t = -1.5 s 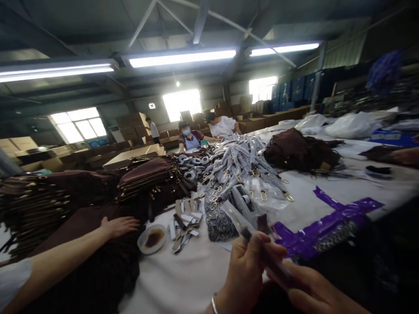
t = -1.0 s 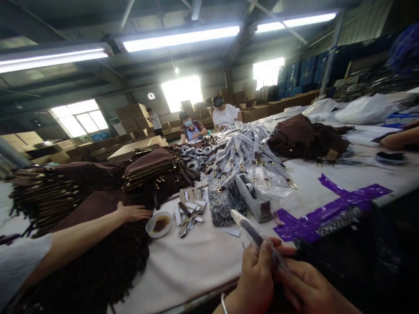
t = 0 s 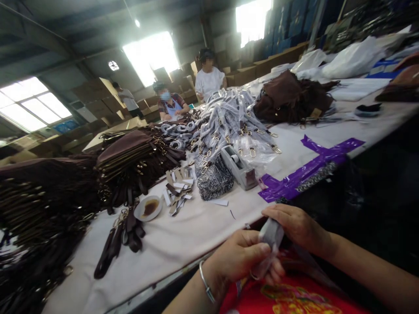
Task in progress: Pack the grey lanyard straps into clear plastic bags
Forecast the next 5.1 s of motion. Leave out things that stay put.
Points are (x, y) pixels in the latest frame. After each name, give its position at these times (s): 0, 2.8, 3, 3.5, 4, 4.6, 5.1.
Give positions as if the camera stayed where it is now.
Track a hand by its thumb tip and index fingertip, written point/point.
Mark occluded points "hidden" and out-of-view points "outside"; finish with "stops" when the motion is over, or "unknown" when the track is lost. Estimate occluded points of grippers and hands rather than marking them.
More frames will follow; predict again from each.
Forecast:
grey plastic-sleeved strap with gold clasp: (269, 242) (262, 247) (221, 207) (247, 225) (216, 207) (239, 221) (250, 245)
left hand: (269, 249)/(277, 262) (244, 245)/(279, 282) (201, 198)/(217, 208) (251, 243)/(251, 228) (191, 199)/(210, 208) (251, 240)/(242, 231) (227, 230)/(249, 267)
right hand: (277, 219)/(263, 216) (256, 223)/(263, 234) (252, 231)/(249, 239) (276, 203)/(275, 205) (247, 237)/(246, 237) (268, 227)/(270, 246) (262, 225)/(258, 243)

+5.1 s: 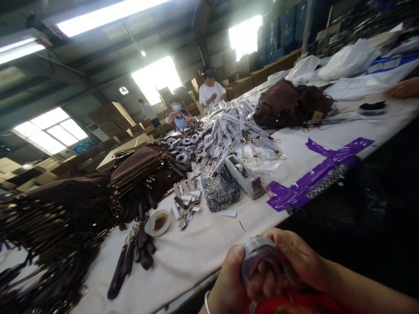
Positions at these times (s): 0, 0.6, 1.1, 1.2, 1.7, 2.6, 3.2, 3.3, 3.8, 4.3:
grey plastic-sleeved strap with gold clasp: (261, 258) (246, 247) (271, 282) (262, 277) (226, 253) (226, 233) (247, 232) (252, 233) (261, 261) (269, 277)
small white paper strip: (227, 213) (227, 213) (227, 213) (227, 213) (227, 213) (247, 238) (260, 243) (264, 246) (268, 272) (274, 275)
left hand: (236, 243)/(261, 281) (224, 233)/(244, 242) (270, 264)/(275, 284) (277, 274)/(281, 294) (220, 260)/(230, 263) (218, 233)/(226, 234) (247, 239)/(249, 249) (251, 243)/(255, 251) (279, 280)/(285, 282) (287, 292)/(281, 299)
right hand: (270, 235)/(269, 256) (254, 239)/(248, 254) (279, 275)/(278, 271) (278, 286)/(279, 280) (244, 220)/(244, 224) (261, 243)/(279, 256) (262, 242)/(271, 254) (266, 249)/(259, 243) (274, 266)/(279, 280) (274, 274)/(268, 275)

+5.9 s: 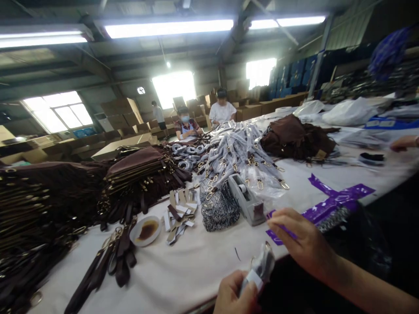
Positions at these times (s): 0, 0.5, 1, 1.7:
grey plastic-sleeved strap with gold clasp: (259, 270) hidden hidden (239, 264)
small white paper strip: (253, 280) hidden hidden (241, 272)
piece of clear tape: hidden (247, 195) (261, 219) hidden
right hand: (271, 226)/(267, 229) (252, 200)/(255, 206) (260, 221)/(264, 227) (238, 271)/(256, 287)

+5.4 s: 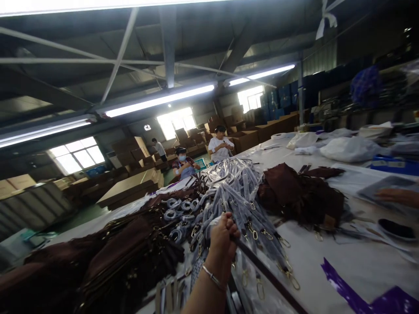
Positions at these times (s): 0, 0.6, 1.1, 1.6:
grey plastic-sleeved strap with gold clasp: (252, 257) outside outside outside
left hand: (226, 209)/(230, 216) (206, 284)/(218, 286) (217, 292)/(230, 289) (211, 291)/(224, 291)

